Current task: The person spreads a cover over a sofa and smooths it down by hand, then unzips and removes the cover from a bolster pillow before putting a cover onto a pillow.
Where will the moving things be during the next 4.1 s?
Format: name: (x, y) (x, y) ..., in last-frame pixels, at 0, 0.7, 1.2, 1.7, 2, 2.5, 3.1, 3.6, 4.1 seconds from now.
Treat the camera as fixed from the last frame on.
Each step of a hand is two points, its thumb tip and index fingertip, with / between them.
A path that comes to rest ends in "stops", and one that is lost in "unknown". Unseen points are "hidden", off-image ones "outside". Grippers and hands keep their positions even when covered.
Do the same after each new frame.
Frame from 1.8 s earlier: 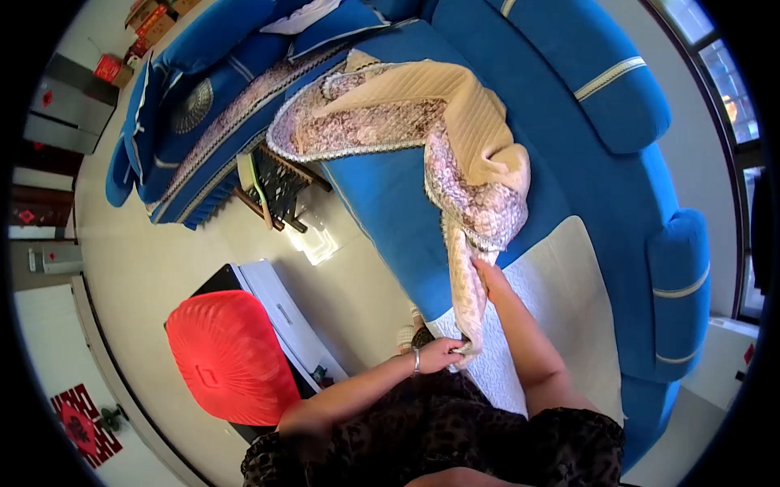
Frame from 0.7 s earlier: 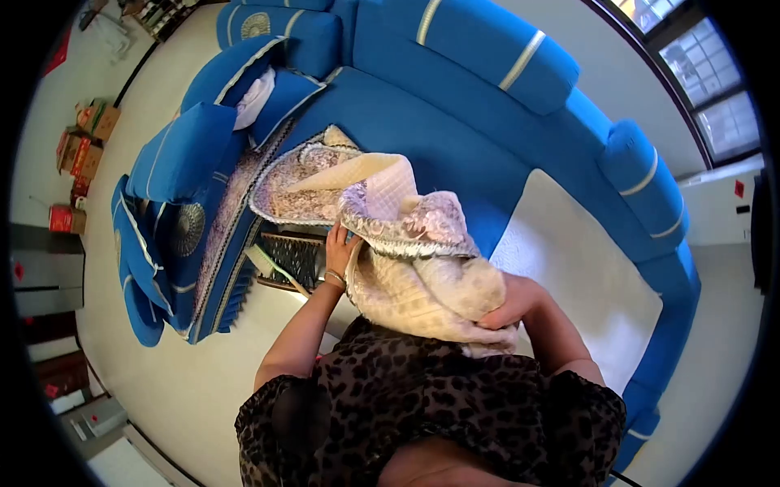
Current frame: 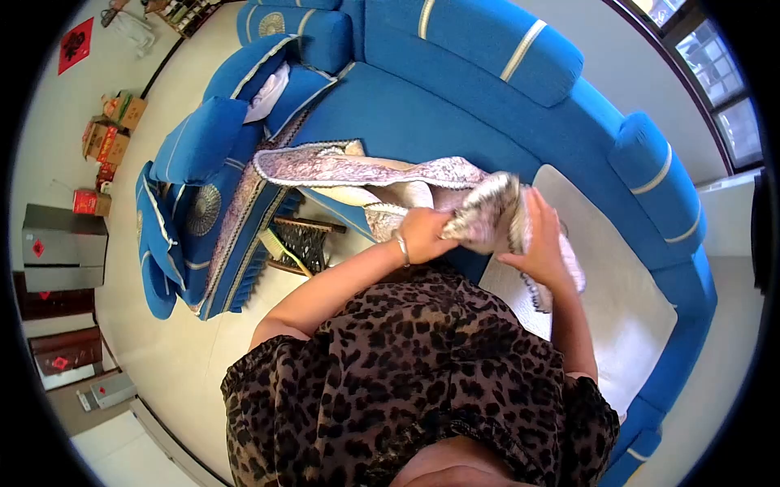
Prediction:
beige quilted sofa cover with floral border: (427, 189) (422, 189) (489, 236) (390, 306) (395, 317) (342, 243) (330, 252) (371, 226) (381, 310)
left hand: (457, 244)/(447, 232) (422, 244)/(416, 234) (327, 172)/(329, 162) (309, 274)/(339, 213) (347, 242)/(360, 195) (264, 133)/(268, 111) unknown
right hand: (505, 256)/(531, 193) (553, 184)/(549, 173) (668, 315)/(665, 280) (327, 278)/(334, 263) (312, 286)/(319, 276) (430, 304)/(446, 295) (506, 281)/(507, 274) (653, 344)/(665, 334) outside

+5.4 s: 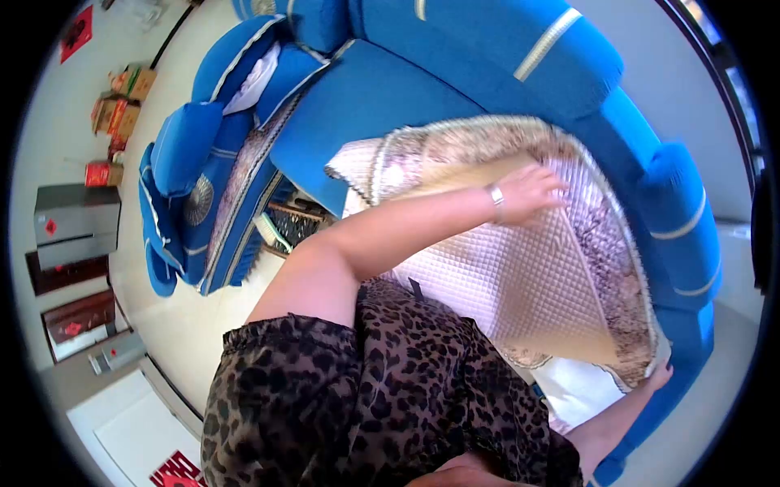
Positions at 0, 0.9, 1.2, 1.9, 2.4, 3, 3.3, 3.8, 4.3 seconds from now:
beige quilted sofa cover with floral border: (500, 268) (448, 215) (451, 209) (377, 150) (352, 138) (354, 134) (363, 129) (356, 124) (375, 121)
left hand: (541, 227)/(566, 206) (339, 167)/(344, 159) (344, 150)/(348, 144) (291, 133)/(290, 134) (270, 147)/(267, 149) (280, 136)/(277, 141) (278, 141)/(276, 146) (275, 144)/(275, 149) (326, 120)/(314, 110)
right hand: (668, 357)/(670, 365) (374, 183)/(406, 179) (400, 186)/(411, 192) (389, 54)/(399, 59) (368, 45)/(380, 49) (371, 47)/(380, 38) (387, 46)/(388, 38) (377, 32)/(377, 26) (361, 51)/(366, 43)

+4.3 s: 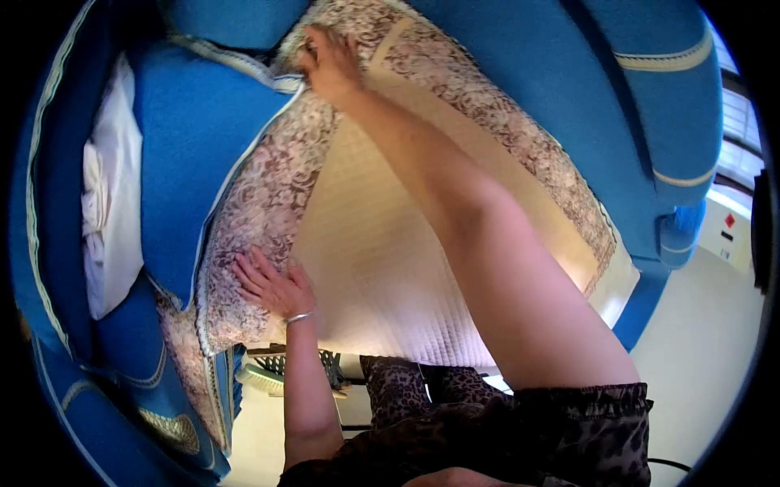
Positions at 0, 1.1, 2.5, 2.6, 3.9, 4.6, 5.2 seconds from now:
beige quilted sofa cover with floral border: (402, 231) (457, 226) (485, 223) (485, 223) (485, 223) (485, 223) (444, 226)
blue headrest cushion with white stripes: (658, 79) (658, 79) (577, 39) (580, 37) (560, 40) (628, 57) (686, 143)
left hand: (291, 259)/(251, 248) (293, 257)/(255, 249) outside outside outside (370, 139)/(358, 120) (371, 102)/(363, 68)
right hand: (303, 54)/(309, 28) (604, 99)/(625, 81) unknown

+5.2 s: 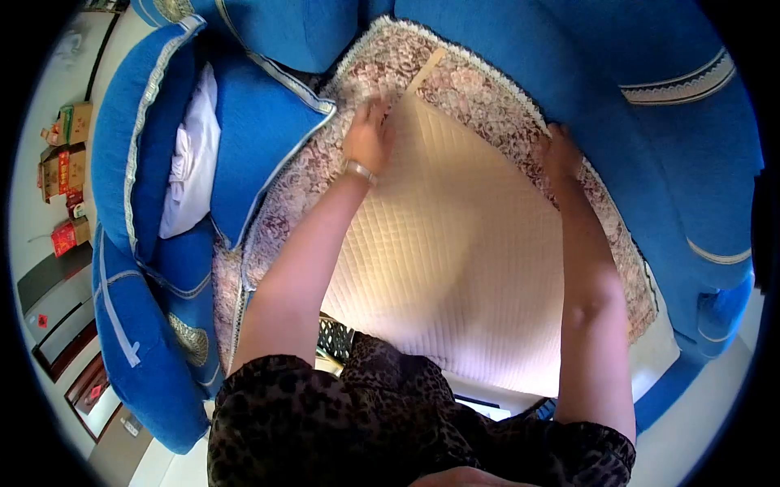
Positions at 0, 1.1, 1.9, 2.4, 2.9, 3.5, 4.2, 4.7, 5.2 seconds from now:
beige quilted sofa cover with floral border: (457, 243) (498, 262) (548, 305) (585, 325) (601, 337) (593, 314) (585, 313) (572, 323) (571, 319)
left hand: (389, 127)/(383, 99) (305, 195)/(285, 184) (507, 264)/(519, 243) (646, 315)/(652, 305) (652, 293)/(658, 286) (650, 273)/(654, 263) (647, 266)/(649, 260) (650, 279)/(655, 278) (630, 263)/(643, 254)
right hand: (545, 136)/(553, 126) (489, 273)/(518, 256) (549, 360)/(558, 358) (572, 388)/(573, 388) (597, 384)/(601, 382) (643, 323)/(648, 322) (656, 308)/(657, 309) stops

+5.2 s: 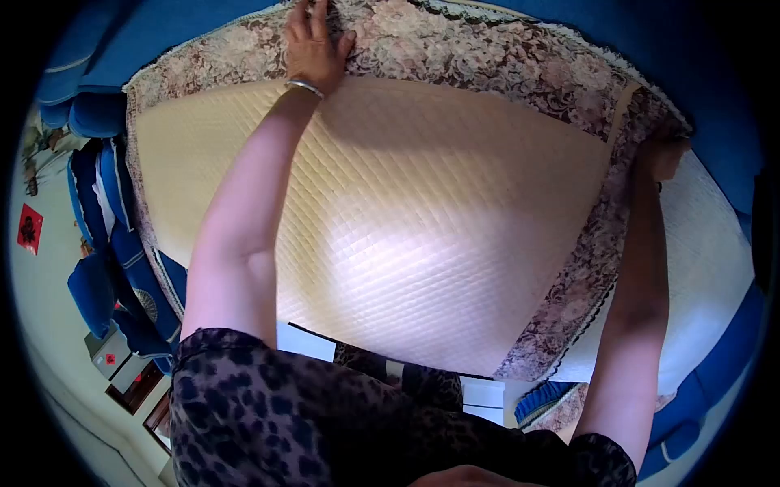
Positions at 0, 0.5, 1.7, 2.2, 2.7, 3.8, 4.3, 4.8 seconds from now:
beige quilted sofa cover with floral border: (360, 201) (385, 190) (383, 209) (387, 202) (412, 196) (370, 190) (361, 174) (361, 174)
right hand: (666, 116)/(682, 134) (617, 168)/(648, 148) (571, 350)/(569, 349) (558, 367)/(556, 370) (544, 375)/(535, 374) (543, 356)/(567, 352) (487, 407)/(497, 404) (474, 435)/(471, 429)

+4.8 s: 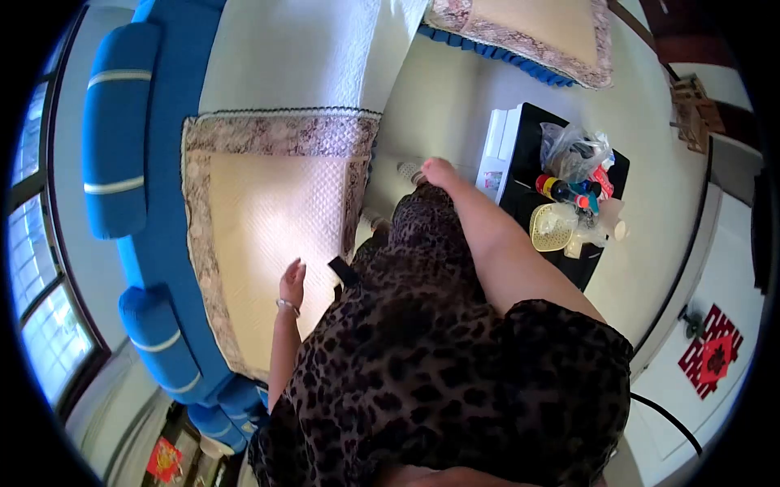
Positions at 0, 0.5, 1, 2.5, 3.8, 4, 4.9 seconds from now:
beige quilted sofa cover with floral border: (274, 231) (274, 231) (274, 231) (309, 203) (274, 258) (275, 280) (283, 390)
left hand: (302, 267)/(299, 260) (354, 279)/(350, 276) (380, 297)/(380, 295) (346, 239)/(352, 233) (342, 246)/(346, 244) (343, 264)/(347, 263) unknown
right hand: (421, 168)/(425, 170) (421, 104)/(425, 107) (328, 134)/(332, 128) (326, 104)/(325, 93) (316, 112)/(311, 101) (297, 151)/(290, 144) unknown

